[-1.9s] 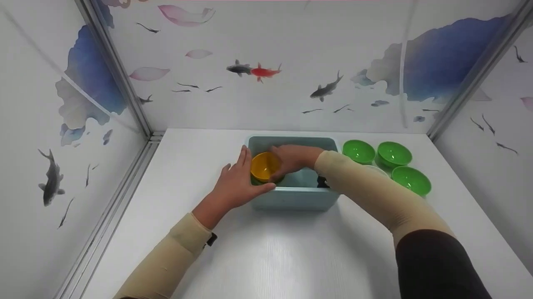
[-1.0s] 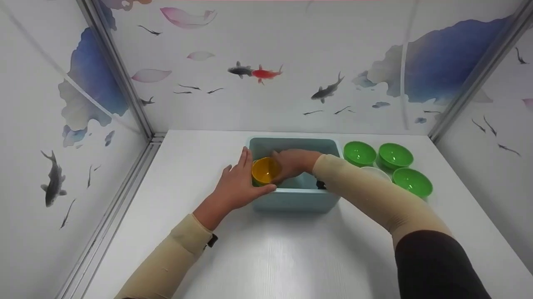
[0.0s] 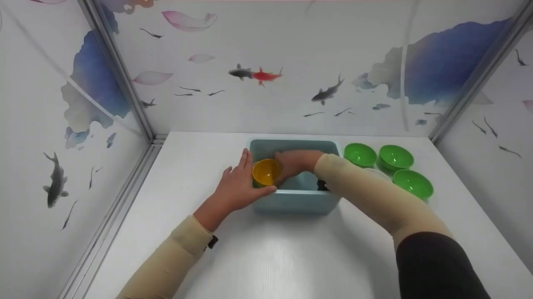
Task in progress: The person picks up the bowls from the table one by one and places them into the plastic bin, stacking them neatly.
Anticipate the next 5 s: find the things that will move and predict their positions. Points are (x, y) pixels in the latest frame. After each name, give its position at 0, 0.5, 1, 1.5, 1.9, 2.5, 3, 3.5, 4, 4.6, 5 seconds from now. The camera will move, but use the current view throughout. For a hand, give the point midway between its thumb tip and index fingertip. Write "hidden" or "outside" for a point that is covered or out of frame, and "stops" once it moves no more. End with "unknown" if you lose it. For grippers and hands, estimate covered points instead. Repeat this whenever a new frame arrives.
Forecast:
right hand: (276, 175) (285, 162) (297, 156) (326, 153) (349, 160) (371, 175) (377, 180) (391, 180) (415, 181) (423, 186) (421, 186)

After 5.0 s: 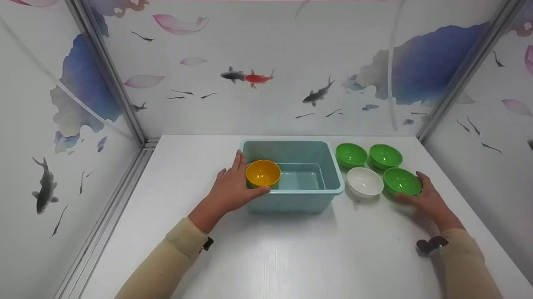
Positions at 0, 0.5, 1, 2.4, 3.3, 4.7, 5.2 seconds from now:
green bowl: (402, 183) (401, 182) (399, 183) (404, 176) (396, 165) (361, 151) (347, 149)
right hand: (410, 183) (408, 182) (405, 182) (408, 176) (398, 166) (365, 151) (351, 148)

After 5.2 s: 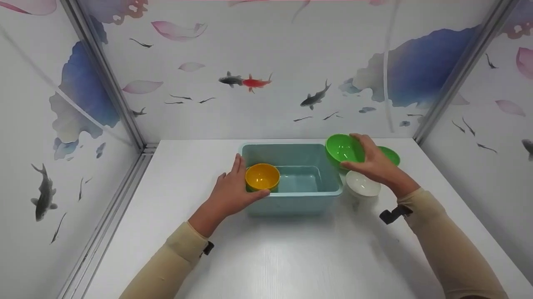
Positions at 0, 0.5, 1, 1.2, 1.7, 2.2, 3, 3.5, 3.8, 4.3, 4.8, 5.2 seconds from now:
green bowl: (345, 150) (330, 148) (315, 148) (308, 150) (294, 151) (283, 150) (270, 150) (265, 158) (263, 161) (262, 168) (262, 172) (261, 173)
right hand: (348, 151) (333, 149) (320, 150) (313, 151) (300, 153) (288, 151) (275, 151) (269, 159) (267, 163) (265, 169) (267, 173) (266, 174)

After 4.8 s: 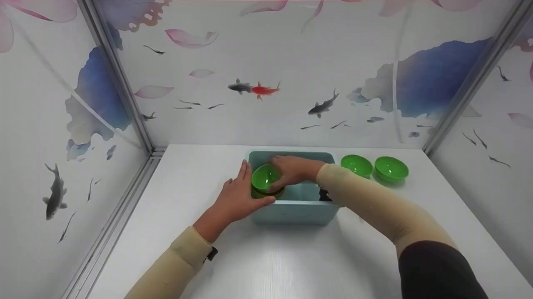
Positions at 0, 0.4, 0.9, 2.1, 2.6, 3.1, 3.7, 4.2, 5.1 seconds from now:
right hand: (273, 180) (272, 181) (274, 183) (290, 163) (328, 160) (361, 167) (374, 174) (372, 183) (370, 190)

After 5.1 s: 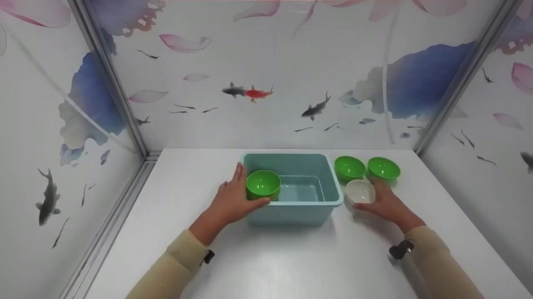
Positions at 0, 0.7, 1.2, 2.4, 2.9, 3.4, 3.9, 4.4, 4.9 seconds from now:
white bowl: (361, 194) (360, 193) (358, 192) (363, 176) (361, 168) (356, 164) (339, 160) (322, 159) (303, 159)
right hand: (364, 190) (362, 192) (361, 191) (364, 176) (362, 169) (357, 165) (340, 161) (325, 161) (307, 162)

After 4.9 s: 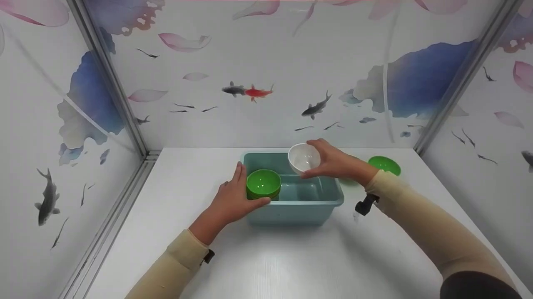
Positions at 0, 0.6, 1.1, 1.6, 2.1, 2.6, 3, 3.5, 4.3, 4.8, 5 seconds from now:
white bowl: (304, 159) (285, 160) (274, 161) (266, 165) (263, 166) (261, 170) (262, 175) (262, 179) stops
right hand: (307, 161) (289, 163) (277, 163) (269, 166) (265, 168) (262, 171) (263, 175) (264, 180) (263, 183) stops

